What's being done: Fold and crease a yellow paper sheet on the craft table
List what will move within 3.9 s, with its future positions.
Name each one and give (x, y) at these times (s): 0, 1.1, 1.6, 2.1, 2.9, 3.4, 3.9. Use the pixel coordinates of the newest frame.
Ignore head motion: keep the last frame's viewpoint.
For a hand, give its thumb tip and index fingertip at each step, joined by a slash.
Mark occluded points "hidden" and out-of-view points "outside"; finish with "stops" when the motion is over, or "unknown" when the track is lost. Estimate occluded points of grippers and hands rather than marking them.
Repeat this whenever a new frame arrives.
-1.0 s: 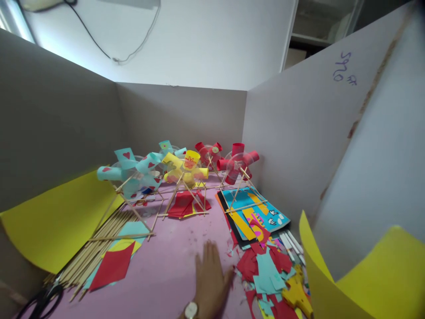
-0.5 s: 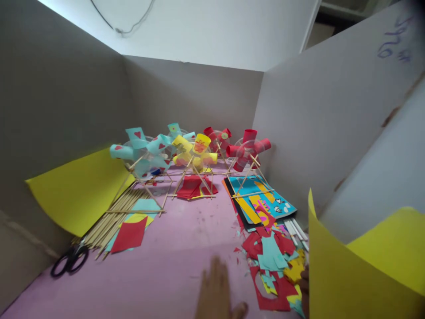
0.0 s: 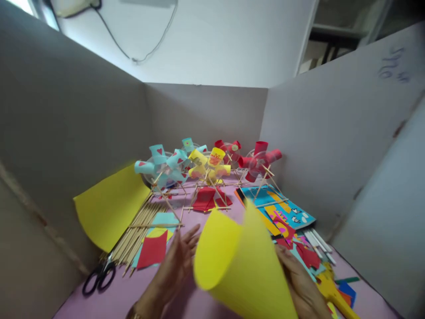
yellow paper sheet: (242, 266) (214, 253) (214, 249) (217, 257) (218, 255) (221, 250) (218, 257)
left hand: (180, 229)/(202, 225) (186, 234)/(185, 241) unknown
right hand: (274, 249)/(268, 248) (242, 239)/(246, 244) (242, 238)/(249, 248) (245, 239)/(254, 251) (245, 235)/(251, 247) (248, 234)/(255, 247) (248, 237)/(250, 248)

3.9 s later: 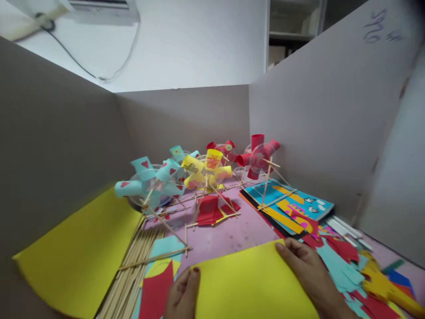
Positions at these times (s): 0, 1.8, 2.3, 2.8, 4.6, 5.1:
yellow paper sheet: (247, 285) (248, 272) (248, 273) (247, 288) (247, 270) (247, 270)

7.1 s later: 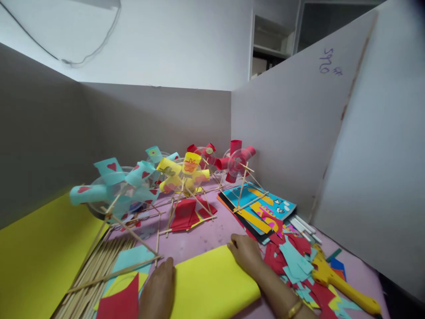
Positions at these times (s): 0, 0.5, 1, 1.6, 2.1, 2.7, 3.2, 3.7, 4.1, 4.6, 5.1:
yellow paper sheet: (211, 284) (214, 283) (217, 272) (214, 280) (209, 277) (211, 288) (204, 299) (213, 297) (214, 294) stops
left hand: (169, 272)/(173, 268) (181, 272)/(204, 256) (203, 259)/(212, 254) (217, 296)/(207, 258) (207, 284)/(208, 256) (210, 288)/(204, 259) (186, 305)/(178, 273) (213, 284)/(213, 260) (222, 293)/(213, 261) (216, 296)/(212, 262) (220, 295)/(213, 261)
right hand: (231, 243)/(234, 247) (232, 243)/(233, 248) (231, 242)/(232, 246) (233, 238)/(232, 238) (196, 286)/(201, 254) (219, 274)/(221, 249) (219, 275)/(222, 250) (219, 275)/(222, 249) (220, 274)/(222, 248) outside outside/(216, 317)

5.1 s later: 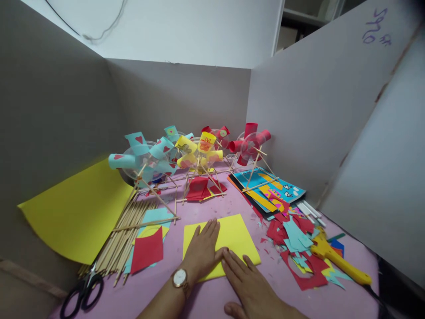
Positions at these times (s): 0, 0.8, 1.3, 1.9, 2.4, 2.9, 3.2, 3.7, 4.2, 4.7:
yellow paper sheet: (219, 246) (220, 247) (219, 246) (219, 247) (217, 246) (219, 245) (218, 247) (217, 247) (213, 236) (213, 224)
right hand: (226, 313)/(220, 262) (254, 301)/(246, 276) (248, 316)/(242, 271) (237, 311)/(235, 263) (236, 314)/(231, 266) (239, 314)/(232, 268) (238, 313)/(232, 268) (244, 289)/(231, 261) (228, 258)/(220, 244) (216, 267)/(211, 234)

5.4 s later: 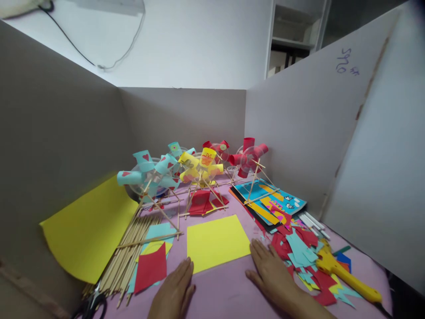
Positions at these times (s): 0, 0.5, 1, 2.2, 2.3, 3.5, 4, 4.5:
yellow paper sheet: (218, 243) (216, 244) (223, 238) (220, 253) (221, 253) (214, 256) (208, 262) (211, 265)
left hand: (193, 285)/(194, 265) (187, 259)/(190, 254) (196, 244)/(205, 237) (198, 249)/(203, 249) (198, 250)/(202, 250) (182, 246)/(185, 239) (177, 245)/(185, 246) (183, 247)/(188, 250)
right hand: (249, 273)/(246, 246) (227, 264)/(221, 262) (245, 229)/(240, 233) (239, 238)/(232, 241) (239, 239)/(232, 242) (233, 248)/(227, 253) unknown

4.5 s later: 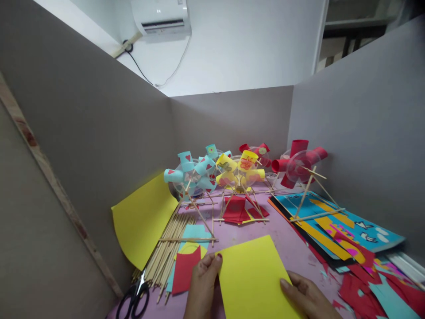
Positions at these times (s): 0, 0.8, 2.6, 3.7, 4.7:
yellow paper sheet: (255, 285) (278, 296) (281, 287) (259, 244) (252, 264)
left hand: (223, 254)/(227, 258) (250, 278)/(245, 293) unknown

